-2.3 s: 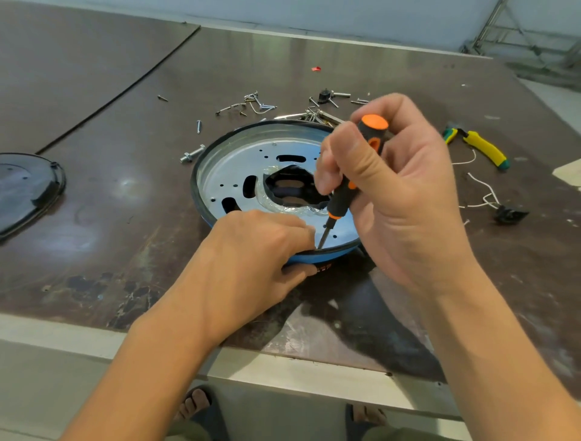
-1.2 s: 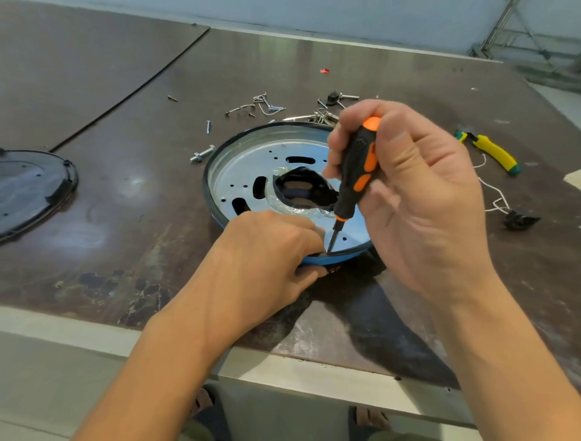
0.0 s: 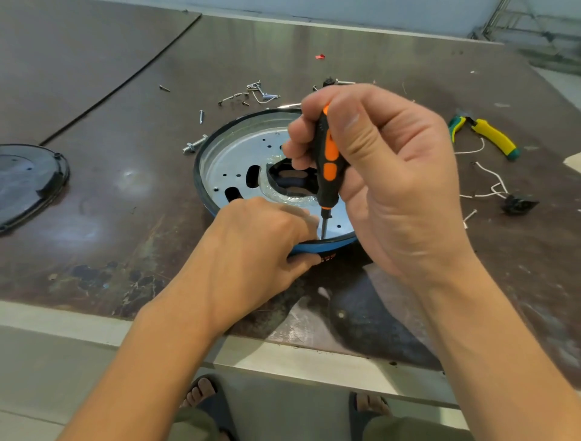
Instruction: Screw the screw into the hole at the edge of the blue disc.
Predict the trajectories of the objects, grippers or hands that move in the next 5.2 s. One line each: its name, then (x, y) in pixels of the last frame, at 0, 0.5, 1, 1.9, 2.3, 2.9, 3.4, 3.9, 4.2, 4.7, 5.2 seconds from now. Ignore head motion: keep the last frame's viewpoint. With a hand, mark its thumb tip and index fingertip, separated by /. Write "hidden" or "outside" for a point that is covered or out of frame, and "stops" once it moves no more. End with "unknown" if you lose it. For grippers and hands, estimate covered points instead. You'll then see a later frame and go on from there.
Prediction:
blue metal disc with black base: (283, 180) (285, 179) (285, 179) (295, 178) (301, 178) (302, 173) (275, 200) (284, 158) (316, 119) (354, 126) (356, 127)
black and orange screwdriver: (329, 173) (364, 167) (356, 166) (495, 145) (475, 213) (463, 213) (460, 215) (514, 178) (477, 192) (468, 167) (476, 181)
left hand: (317, 257)/(302, 247) (321, 251)/(306, 245) (324, 251)/(311, 240) (319, 255)/(314, 241) (349, 249)/(324, 238) (383, 215)/(372, 203) (396, 242)/(370, 206) (380, 181)/(389, 158) (320, 95)/(341, 49) (304, 129)/(352, 102) (334, 129)/(363, 98)
right hand: (329, 108)/(305, 114) (408, 85)/(344, 91) (359, 105)/(354, 110) (533, 47)/(549, 63) (443, 211)/(447, 215) (432, 219)/(452, 205) (442, 220)/(447, 202) (475, 178)/(486, 155) (432, 161)/(463, 123) (441, 108)/(486, 58) (438, 120)/(479, 84)

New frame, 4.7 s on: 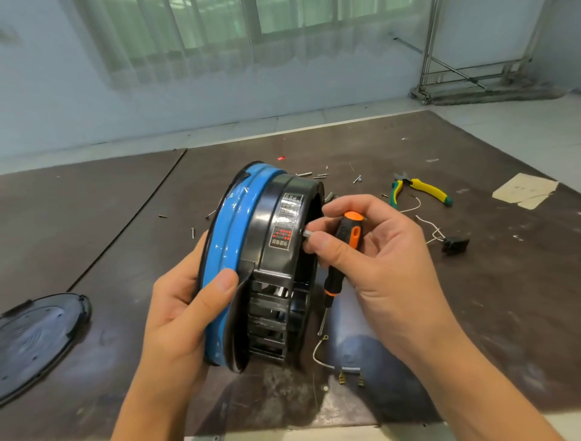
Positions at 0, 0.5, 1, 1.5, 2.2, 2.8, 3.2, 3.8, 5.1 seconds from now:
blue metal disc with black base: (261, 264) (264, 262) (258, 247) (213, 284) (213, 309) (210, 309) (218, 310) (253, 307) (253, 308)
black and orange screwdriver: (339, 268) (346, 276) (362, 301) (362, 333) (349, 330) (383, 229) (419, 250) (418, 247) (341, 285)
small silver screw: (408, 271) (408, 271) (408, 271) (408, 271) (408, 271) hidden hidden hidden (317, 330)
short white wire with brass terminals: (330, 366) (330, 366) (330, 366) (330, 366) (322, 361) (363, 237) (367, 228) stops
left hand: (232, 273)/(255, 253) (248, 271)/(267, 242) (278, 284)/(297, 256) (281, 311)/(290, 280) (286, 348)/(296, 309) (285, 352)/(296, 312) (292, 362)/(304, 325) (324, 376)/(328, 356) (326, 373)/(320, 369)
right hand: (312, 238)/(324, 209) (312, 245)/(327, 222) (318, 261)/(325, 243) (320, 289)/(302, 280) (321, 369)/(329, 332) (356, 230)/(358, 217) (403, 252)/(407, 253) (403, 254)/(408, 253) (308, 320)/(316, 316)

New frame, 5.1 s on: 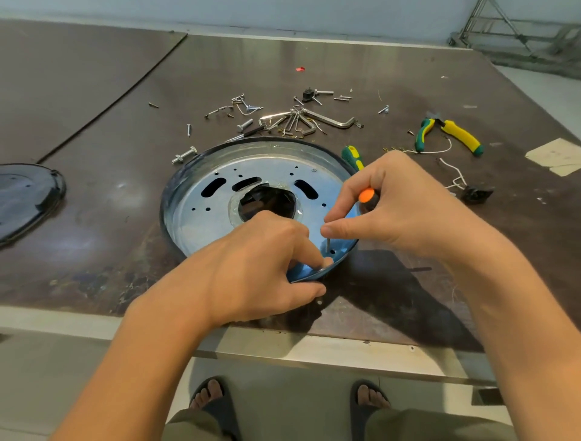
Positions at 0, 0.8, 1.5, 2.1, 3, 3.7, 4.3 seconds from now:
blue metal disc with black base: (261, 207) (264, 207) (260, 215) (268, 214) stops
black and orange screwdriver: (368, 199) (398, 191) (368, 210) (397, 239) (399, 247) (404, 260) (358, 280)
left hand: (331, 286)/(323, 282) (328, 286)/(351, 240) (354, 225)/(335, 252) (317, 239)/(349, 250) (349, 232)/(324, 251) (344, 236)/(334, 250) (342, 233)/(334, 246)
right hand: (320, 232)/(331, 228) (360, 189)/(352, 195) (332, 214)/(323, 207) (354, 207)/(357, 198) (349, 203)/(349, 203) (353, 212)/(345, 222) (291, 300)/(339, 207)

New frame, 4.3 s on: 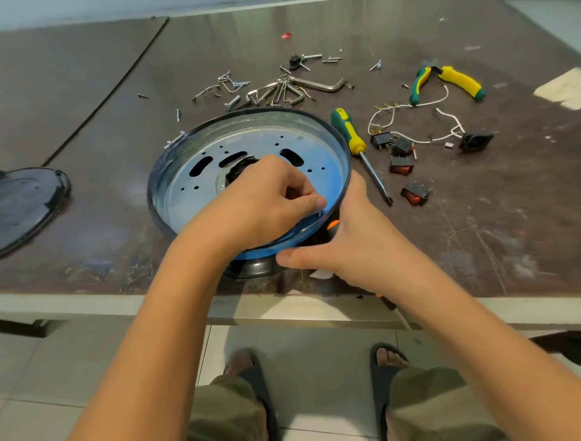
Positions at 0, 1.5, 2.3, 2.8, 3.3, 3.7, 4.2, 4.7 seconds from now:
blue metal disc with black base: (249, 188) (241, 187) (243, 188) (243, 188) (243, 187) (243, 188) (239, 189) (237, 189)
black and orange screwdriver: (345, 238) (339, 248) (399, 244) (391, 237) (391, 238) (397, 229) (381, 140) (379, 136)
left hand: (326, 195)/(320, 209) (320, 193)/(323, 176) (327, 198)/(316, 209) (323, 198)/(325, 189) (304, 195)/(320, 197) (322, 201)/(319, 201) (299, 168)/(313, 177) (313, 165)/(326, 187)
right hand: (278, 262)/(323, 170) (281, 251)/(311, 181) (341, 180)/(335, 190) (342, 180)/(332, 198) (338, 183)/(330, 199) (350, 167)/(338, 173) (408, 17)/(405, 31) (421, 3)/(412, 35)

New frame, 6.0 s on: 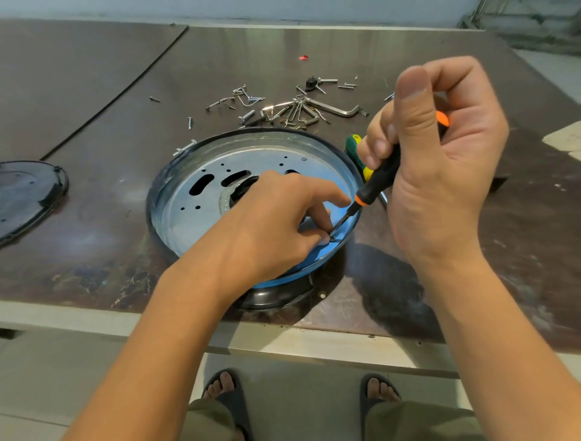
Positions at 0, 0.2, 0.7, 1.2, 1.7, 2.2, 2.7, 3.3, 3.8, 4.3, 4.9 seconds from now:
black and orange screwdriver: (385, 175) (384, 174) (369, 168) (360, 165) (366, 167) (370, 167) (368, 170) (357, 165) (353, 164) (351, 165) (352, 173)
left hand: (328, 234)/(353, 198) (329, 231)/(351, 206) (324, 232)/(343, 223) (342, 176)/(345, 194) (357, 188)/(356, 195) (348, 184)/(346, 208) (345, 194)/(341, 217) (346, 191)/(343, 210) (347, 197)/(339, 217) (340, 210)/(341, 227) (338, 217)/(344, 221)
right hand: (395, 78)/(407, 99) (394, 76)/(403, 95) (384, 76)/(367, 110) (344, 117)/(351, 100) (352, 120)/(380, 105) (355, 112)/(384, 107) (357, 111)/(380, 107) (390, 88)/(345, 98) (386, 90)/(341, 101) (360, 107)/(340, 103) (342, 118)/(358, 99)

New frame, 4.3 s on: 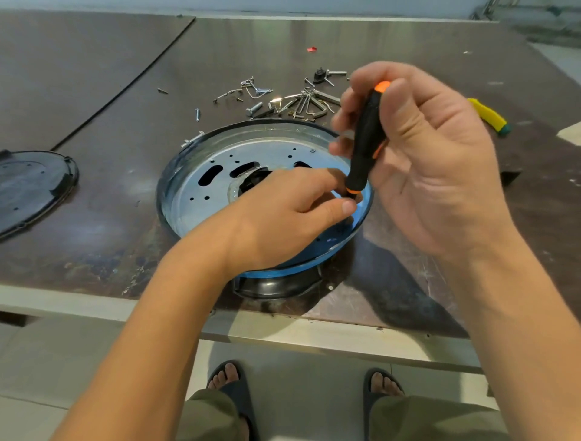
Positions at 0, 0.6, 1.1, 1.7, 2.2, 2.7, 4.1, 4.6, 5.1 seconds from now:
black and orange screwdriver: (364, 155) (365, 163) (367, 159) (361, 163) (357, 165) (369, 166) (360, 161) (362, 160) (365, 162)
left hand: (351, 201)/(352, 218) (349, 208)/(354, 212) (313, 231)/(349, 208) (331, 240)/(354, 204) (334, 238)/(358, 202) (330, 240)/(353, 205) (327, 240)/(352, 204) (328, 241)/(353, 203) (326, 239)/(350, 208)
right hand: (375, 95)/(355, 90) (357, 105)/(374, 86) (396, 73)/(359, 86) (348, 110)/(352, 105) (337, 120)/(353, 106) (361, 102)/(373, 101) (390, 85)/(349, 87) (390, 91)/(343, 96) (401, 84)/(358, 84)

